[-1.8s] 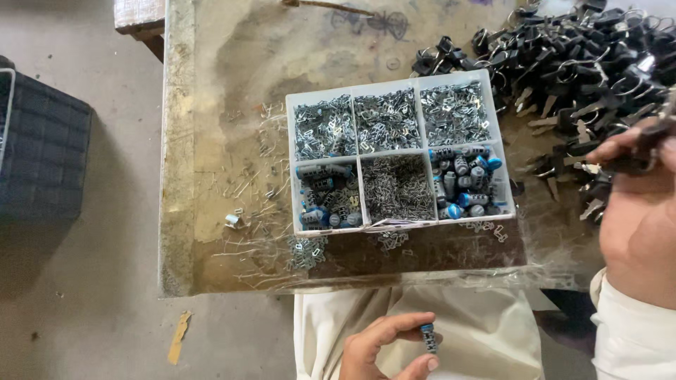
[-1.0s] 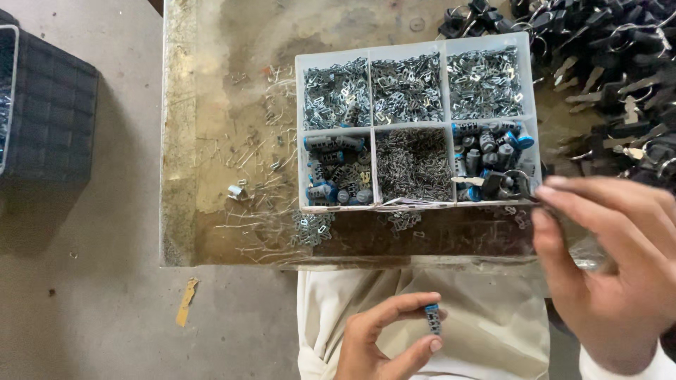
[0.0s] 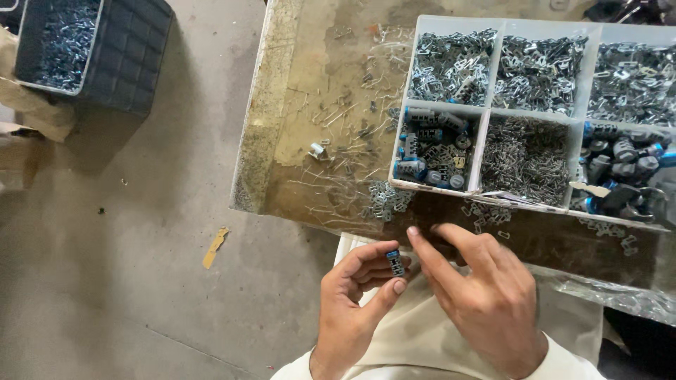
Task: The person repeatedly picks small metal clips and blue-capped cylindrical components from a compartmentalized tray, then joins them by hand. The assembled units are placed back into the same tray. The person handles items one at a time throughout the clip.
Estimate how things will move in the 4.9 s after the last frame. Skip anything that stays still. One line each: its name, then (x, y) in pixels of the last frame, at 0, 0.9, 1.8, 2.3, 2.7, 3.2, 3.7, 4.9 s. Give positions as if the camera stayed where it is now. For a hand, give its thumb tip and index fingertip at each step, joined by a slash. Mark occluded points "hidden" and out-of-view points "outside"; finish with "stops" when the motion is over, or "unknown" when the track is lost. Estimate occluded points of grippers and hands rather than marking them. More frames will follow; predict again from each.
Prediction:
grey lock cylinder with blue cap: (396, 263) (463, 293) (453, 288) (433, 272) (462, 288) (476, 295) (493, 310) (494, 300)
left hand: (404, 284)/(395, 247) (463, 317)/(461, 268) (452, 311)/(453, 264) (441, 299)/(434, 253) (463, 314)/(463, 266) (477, 320)/(474, 275) (498, 336)/(491, 289) (492, 326)/(496, 278)
right hand: (431, 263)/(420, 232) (478, 300)/(485, 284) (475, 295)/(473, 272) (464, 284)/(467, 265) (481, 299)/(489, 283) (536, 301)/(539, 283) (611, 293)/(632, 270) (513, 311)/(515, 292)

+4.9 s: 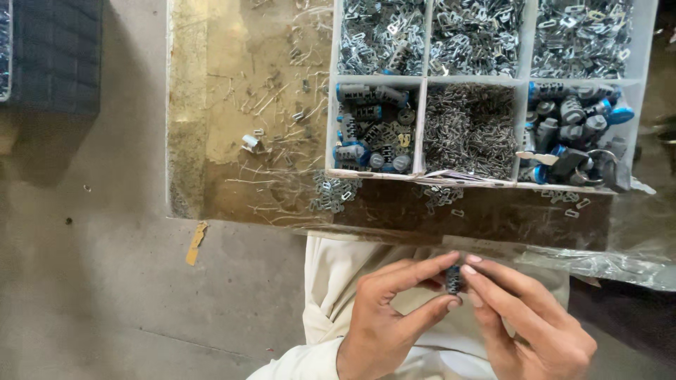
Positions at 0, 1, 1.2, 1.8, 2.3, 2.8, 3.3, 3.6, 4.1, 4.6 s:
grey lock cylinder with blue cap: (453, 279) (359, 253) (363, 255) (395, 263) (385, 258) (390, 258) (424, 267) (428, 270) (427, 267) (439, 273)
left hand: (453, 306)/(454, 255) (367, 276)/(360, 235) (372, 279)/(362, 235) (399, 286)/(394, 241) (388, 283)/(382, 236) (396, 284)/(388, 239) (427, 293)/(422, 242) (430, 296)/(425, 244) (435, 295)/(428, 246) (442, 298)/(438, 248)
right hand: (475, 287)/(476, 267) (393, 244)/(383, 219) (405, 250)/(405, 235) (413, 274)/(413, 256) (406, 258)/(396, 232) (412, 261)/(416, 245) (442, 283)/(447, 268) (447, 279)/(447, 260) (471, 265)/(478, 250) (459, 287)/(463, 270)

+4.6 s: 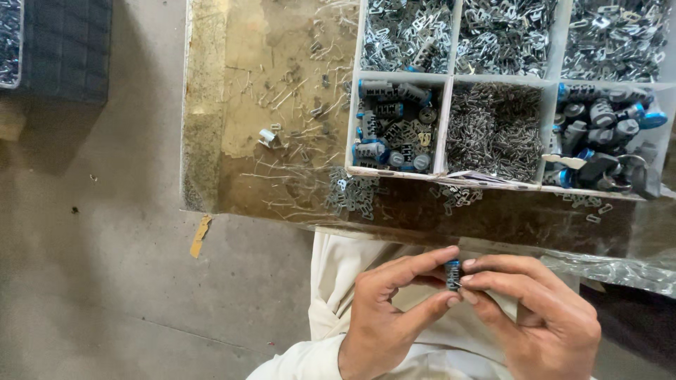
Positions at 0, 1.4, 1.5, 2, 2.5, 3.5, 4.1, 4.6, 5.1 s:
grey lock cylinder with blue cap: (453, 274) (463, 292) (461, 290) (468, 280) (440, 313) hidden hidden hidden hidden
black-headed keys on a ring: (619, 172) (619, 172) (617, 177) (536, 277) (485, 304) hidden hidden hidden hidden
grey lock cylinder with blue cap: hidden hidden hidden hidden hidden hidden (500, 223) (498, 171) (524, 105)
left hand: (455, 300)/(452, 249) (465, 310)/(460, 278) (462, 305)/(457, 274) (469, 300)/(470, 273) (407, 194)/(402, 156) (392, 119)/(395, 118) (496, 250)/(495, 210) (494, 209)/(496, 141) (511, 134)/(542, 73)
right hand: (472, 289)/(477, 272) (597, 210)/(629, 185) (618, 196)/(642, 178) (523, 276)/(515, 254) (464, 350)/(445, 328) (483, 248)/(478, 221) (521, 234)/(527, 210) (544, 177)/(573, 137) (531, 145)/(546, 117)

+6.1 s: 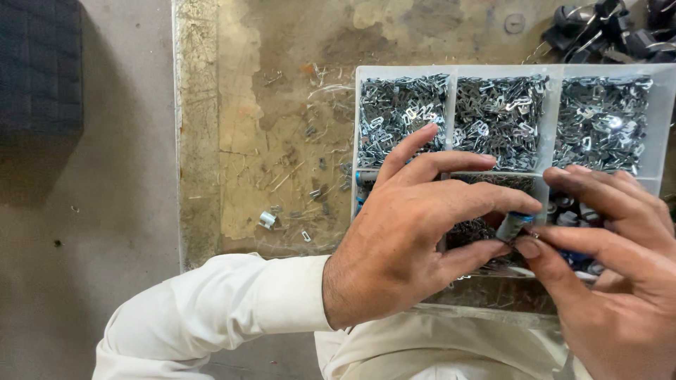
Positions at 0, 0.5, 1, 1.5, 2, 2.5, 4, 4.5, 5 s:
right hand: (522, 242)/(533, 222) (524, 235)/(539, 221) (527, 241)/(539, 231) (520, 242)/(535, 230) (530, 240)/(539, 239) (533, 239)/(543, 245) (528, 247)/(541, 239) (525, 245)/(540, 241) (529, 245)/(542, 246)

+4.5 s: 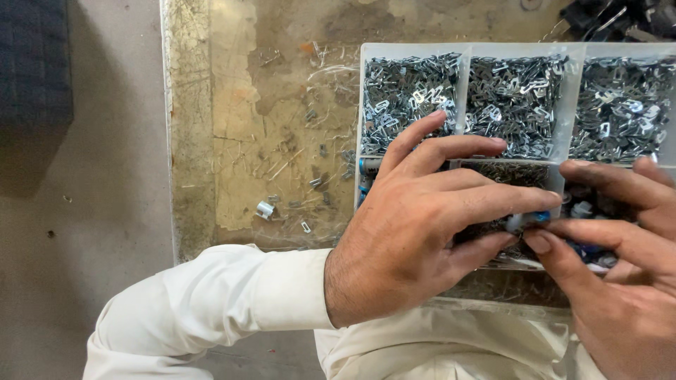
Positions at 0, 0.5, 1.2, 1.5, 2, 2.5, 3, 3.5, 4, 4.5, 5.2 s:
grey lock cylinder with blue cap: (527, 221) (528, 217) (459, 326) outside outside (489, 379) (486, 367) (479, 343) (493, 340) (493, 349) (466, 338)
black-headed keys on a ring: hidden hidden hidden outside outside (655, 250) (630, 245) (622, 225) stops
left hand: (510, 245)/(557, 198) (509, 247)/(551, 196) (457, 348)/(469, 316) outside/(478, 378) outside/(485, 362) outside/(489, 358) outside/(489, 343) (481, 369)/(479, 321) (496, 371)/(491, 316) (491, 374)/(495, 324) (467, 365)/(465, 314)
right hand: (536, 236)/(552, 231) (541, 236)/(555, 237) (632, 265)/(660, 233) outside outside (642, 261)/(675, 248) (664, 288)/outside (587, 306)/(612, 289) (530, 335)/(541, 321) (502, 349)/(510, 335) (498, 323)/(507, 305)

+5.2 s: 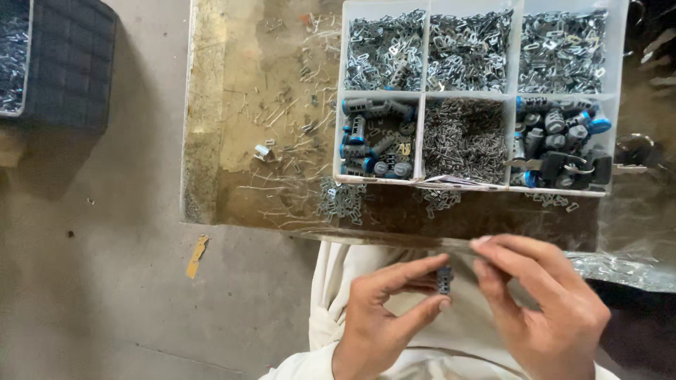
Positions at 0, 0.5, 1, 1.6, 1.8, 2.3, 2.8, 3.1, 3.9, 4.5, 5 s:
grey lock cylinder with blue cap: (444, 280) (433, 265) (455, 275) (444, 276) (411, 266) (374, 259) (400, 266) (393, 266) (355, 252) (424, 273) (446, 278)
left hand: (445, 305)/(442, 257) (437, 289)/(432, 247) (457, 298)/(453, 253) (444, 299)/(443, 252) (415, 290)/(407, 246) (383, 282)/(372, 240) (404, 288)/(398, 244) (398, 289)/(391, 244) (365, 273)/(352, 233) (427, 298)/(419, 254) (446, 302)/(443, 254)
right hand: (471, 260)/(476, 239) (471, 253)/(474, 232) (474, 279)/(483, 257) (466, 278)/(464, 260) (430, 261)/(424, 236) (411, 261)/(411, 243) (419, 275)/(422, 260) (409, 271)/(403, 249) (396, 255)/(392, 233) (441, 279)/(445, 260) (463, 293)/(463, 273)

